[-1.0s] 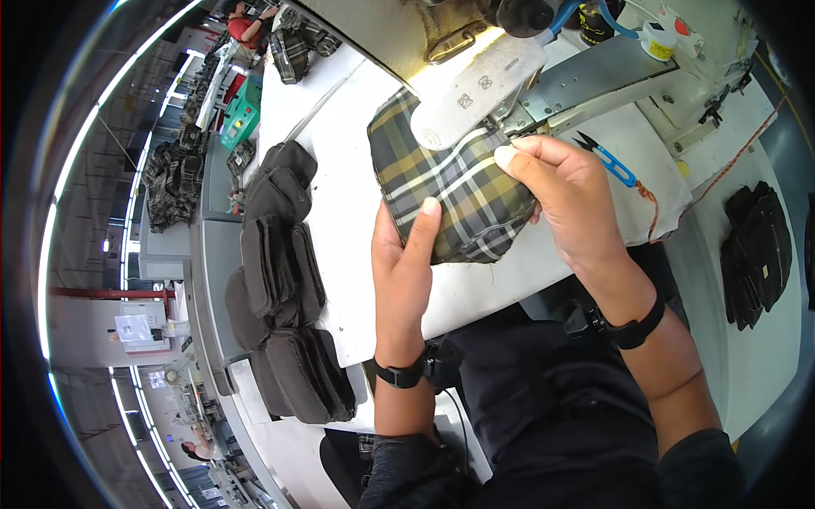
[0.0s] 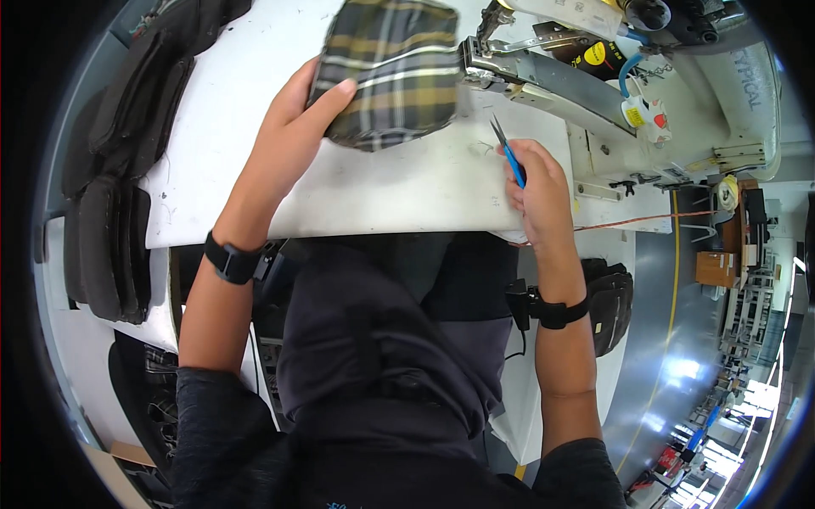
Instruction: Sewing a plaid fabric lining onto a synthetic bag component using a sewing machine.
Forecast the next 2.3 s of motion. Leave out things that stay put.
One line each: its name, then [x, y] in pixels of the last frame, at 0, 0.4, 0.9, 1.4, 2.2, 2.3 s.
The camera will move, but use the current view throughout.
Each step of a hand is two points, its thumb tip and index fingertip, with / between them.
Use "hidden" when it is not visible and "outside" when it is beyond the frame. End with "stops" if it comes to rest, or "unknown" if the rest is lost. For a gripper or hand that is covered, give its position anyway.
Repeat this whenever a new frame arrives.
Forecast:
plaid fabric bag: [388, 71] [312, 111] [289, 87] [339, 158] [360, 189] [361, 189]
blue thread snips: [511, 155] [400, 121] [503, 143] [503, 128] stops
left hand: [349, 81]/[357, 64] [273, 139]/[278, 111] [264, 178]/[255, 92] [284, 220]/[291, 209] [270, 241]/[254, 229] [271, 241]/[253, 228]
right hand: [517, 148]/[504, 149] [400, 124]/[404, 154] [487, 148]/[495, 143] [420, 224]/[414, 165] [463, 259]/[449, 229] [464, 259]/[450, 229]

